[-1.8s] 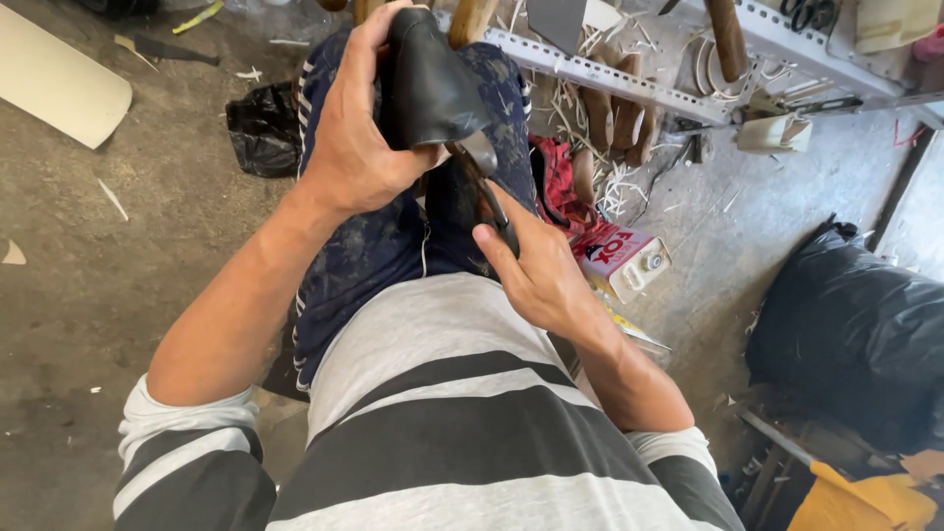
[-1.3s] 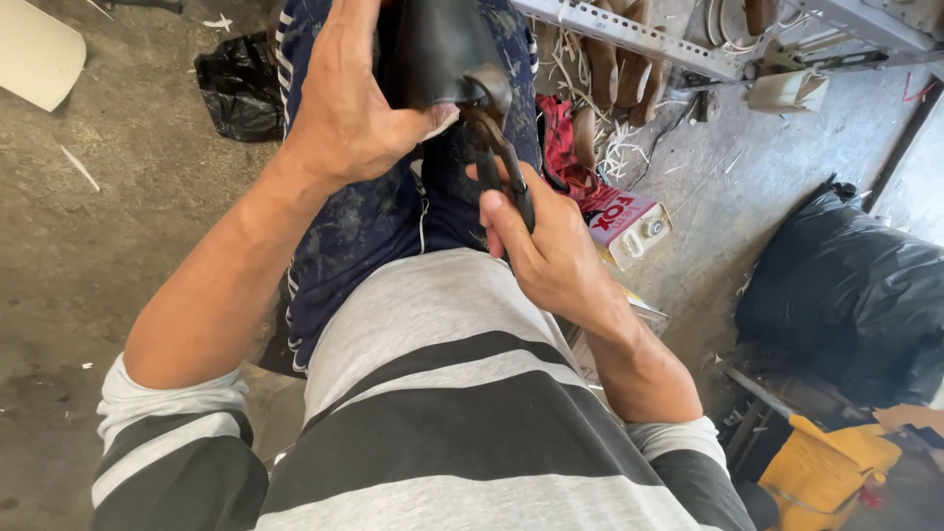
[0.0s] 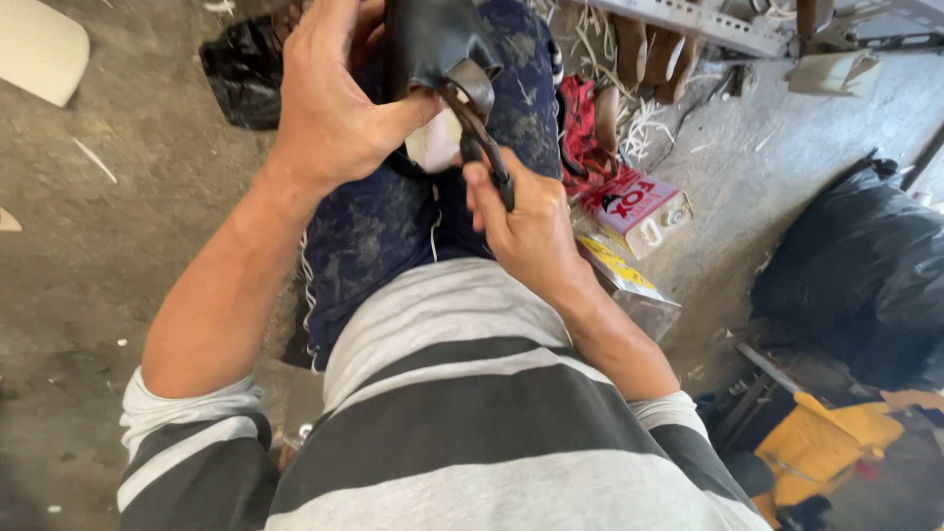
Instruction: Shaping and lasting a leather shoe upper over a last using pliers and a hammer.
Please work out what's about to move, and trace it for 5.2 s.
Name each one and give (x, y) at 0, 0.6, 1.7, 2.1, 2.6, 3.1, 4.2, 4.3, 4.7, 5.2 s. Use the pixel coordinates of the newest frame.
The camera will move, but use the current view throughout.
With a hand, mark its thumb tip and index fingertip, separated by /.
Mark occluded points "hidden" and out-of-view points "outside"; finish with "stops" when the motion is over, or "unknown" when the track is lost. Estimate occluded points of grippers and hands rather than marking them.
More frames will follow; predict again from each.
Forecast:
black leather shoe on a last: (437, 71) (420, 92) (474, 242) (470, 249) (444, 179) (444, 172) (465, 128) (441, 115) (440, 113) (442, 120)
metal pincer pliers with black handles: (479, 133) (487, 180) (537, 263) (541, 257) (580, 207) (522, 128) (566, 193) (543, 193) (490, 177) (498, 191)
left hand: (453, 109)/outside (459, 124)/(373, 6) (518, 299)/(459, 246) (498, 312)/(471, 289) (469, 112)/(437, 36) (446, 101)/(452, 44) (432, 112)/(437, 61) (451, 108)/(450, 50) (432, 151)/(423, 92) (425, 157)/(435, 124)
right hand: (480, 177)/(474, 157) (483, 204)/(473, 202) (546, 276)/(538, 242) (543, 271)/(538, 236) (571, 247)/(562, 221) (535, 181)/(534, 121) (551, 222)/(537, 222) (533, 223)/(515, 224) (494, 219)/(488, 181) (501, 231)/(499, 201)

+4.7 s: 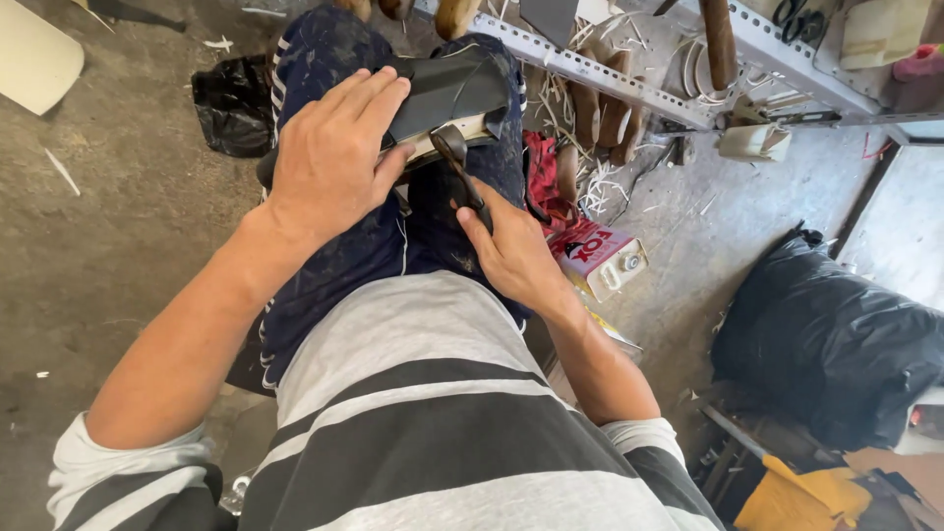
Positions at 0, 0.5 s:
left hand: (407, 144)/(402, 84) (400, 147)/(411, 111)
right hand: (462, 211)/(458, 182) (469, 223)/(468, 201)

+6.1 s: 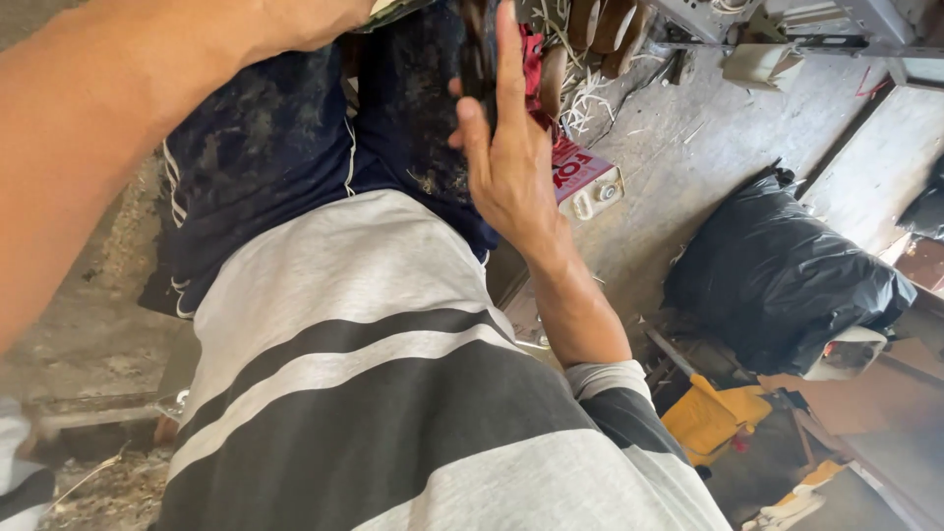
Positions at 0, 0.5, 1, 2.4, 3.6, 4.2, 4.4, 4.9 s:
metal pincer pliers with black handles: (475, 52) (484, 16) outside (509, 31) outside outside (629, 96) (438, 118)
right hand: (469, 102)/(508, 23) (484, 78)/(510, 16) (482, 91)/(497, 24) (515, 73)/(525, 56) (520, 44)/outside (481, 72)/outside (655, 118)/(570, 76) (432, 161)/(418, 158)

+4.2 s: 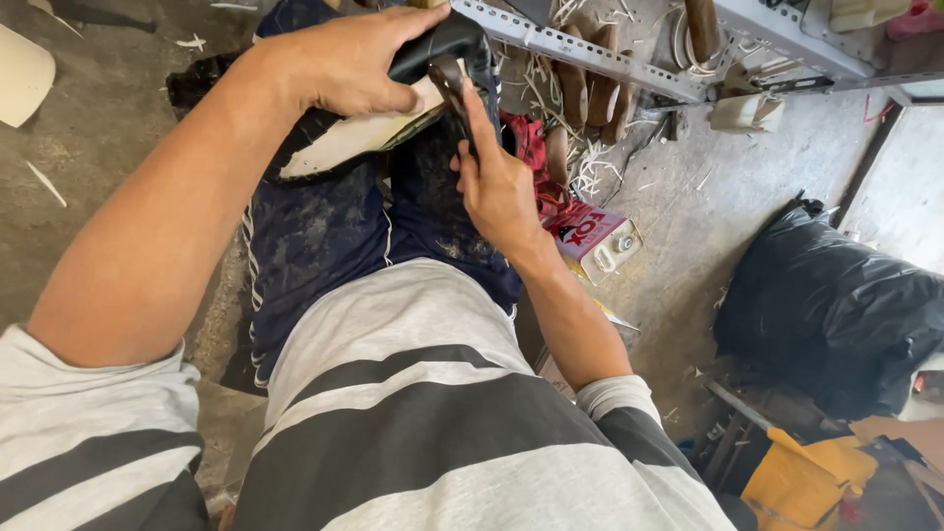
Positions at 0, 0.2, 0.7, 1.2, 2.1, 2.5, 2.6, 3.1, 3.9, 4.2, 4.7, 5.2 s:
black leather shoe on a last: (381, 106) (393, 89) (368, 110) (356, 112) (357, 123) (344, 131) (345, 129) (362, 122) (361, 133) (366, 138) (360, 129) (353, 121)
metal pincer pliers with black handles: (454, 100) (578, 151) (440, 189) (423, 164) (399, 260) (431, 202) (425, 198) (422, 174) (419, 192) (416, 173) (412, 139) (423, 161)
left hand: (416, 106)/outside (384, 134)/(387, 27) (350, 159)/(328, 89) (338, 142)/(325, 91) (336, 150)/(327, 96) (334, 153)/(323, 100) (334, 152)/(325, 101) (349, 161)/(337, 114) (339, 147)/(330, 108) (343, 155)/(337, 115) unknown
right hand: (470, 152)/(469, 89) (600, 163)/(532, 144) (438, 221)/(429, 222) (452, 188)/(455, 173) (420, 289)/(408, 262) (421, 225)/(414, 241) (428, 223)/(421, 210) (477, 196)/(461, 187) (439, 217)/(428, 184) (434, 200)/(440, 186) (434, 159)/(445, 151) (439, 178)/(444, 177)

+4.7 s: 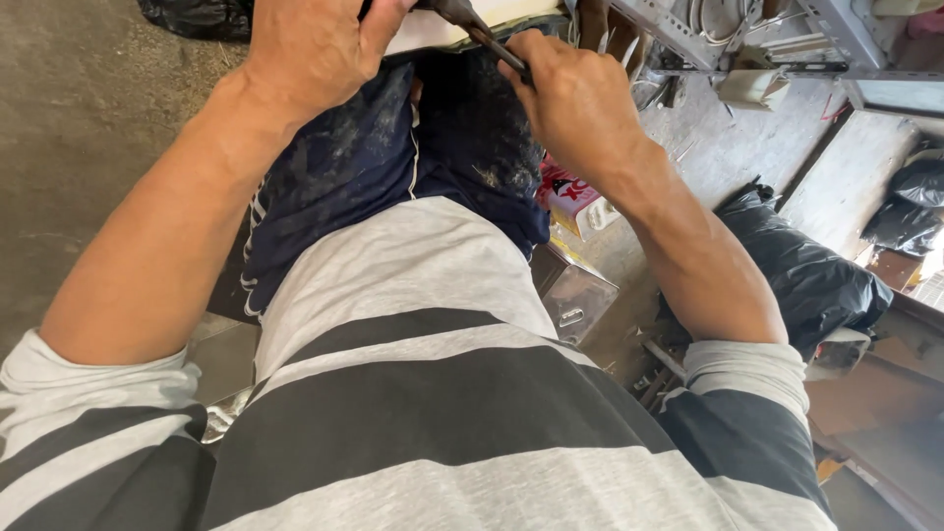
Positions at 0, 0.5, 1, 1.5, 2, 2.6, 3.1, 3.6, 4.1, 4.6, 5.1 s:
black leather shoe on a last: (453, 5) outside outside outside outside outside outside outside outside outside outside
metal pincer pliers with black handles: (484, 37) (482, 71) (482, 78) (479, 68) (476, 72) (497, 63) (488, 88) (505, 59) (497, 80) (477, 146) (477, 146)
right hand: (506, 66)/(519, 58) (498, 93)/(504, 93) (502, 108)/(492, 87) (498, 91)/(499, 68) (507, 102)/(508, 85) (520, 88)/(519, 79) (495, 105)/(508, 102) (520, 85)/(528, 88) (503, 108)/(512, 110) unknown

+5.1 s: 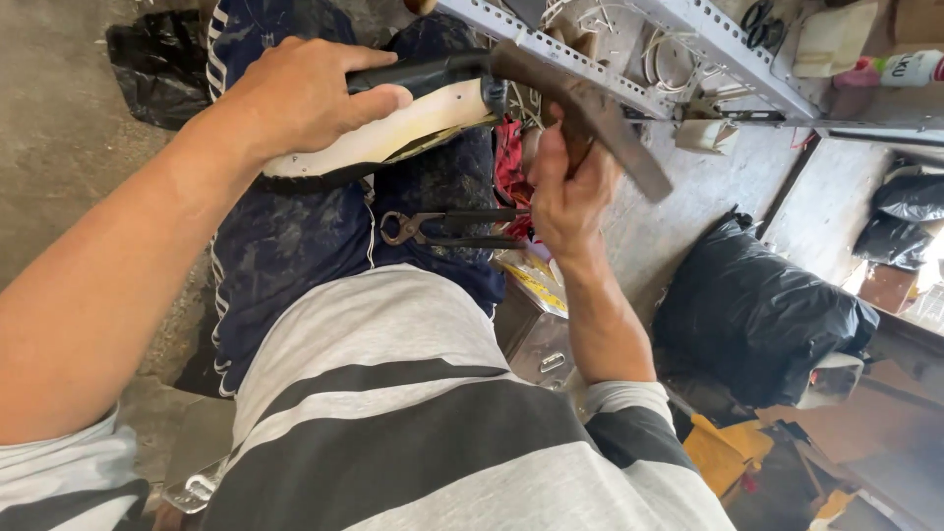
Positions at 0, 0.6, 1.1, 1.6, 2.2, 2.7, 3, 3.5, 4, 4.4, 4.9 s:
black leather shoe on a last: (386, 118) (386, 114) (377, 116) (365, 116) (351, 121) (344, 125) (328, 109) (332, 113) (338, 109) (383, 128) (402, 127)
hammer with wooden handle: (580, 118) (484, 124) (462, 136) (429, 147) (428, 168) (462, 150) (490, 149) (394, 171) (489, 142) (613, 153) (651, 86)
left hand: (403, 94)/(392, 52) (400, 105)/(389, 51) (356, 156)/(376, 49) (365, 158)/(374, 59) (366, 153)/outside (352, 162)/(323, 13) (345, 171)/(284, 79) (346, 163)/(296, 104) (349, 163)/(297, 105) (357, 204)/(317, 142) (379, 207)/(326, 151)
right hand: (555, 129)/(550, 112) (469, 147)/(484, 129) (438, 151)/(454, 148) (405, 166)/(418, 154) (387, 177)/(377, 146) (425, 174)/(425, 145) (455, 179)/(460, 163) (349, 192)/(356, 171) (457, 166)/(476, 135) (573, 164)/(566, 168) (618, 94)/(613, 117)

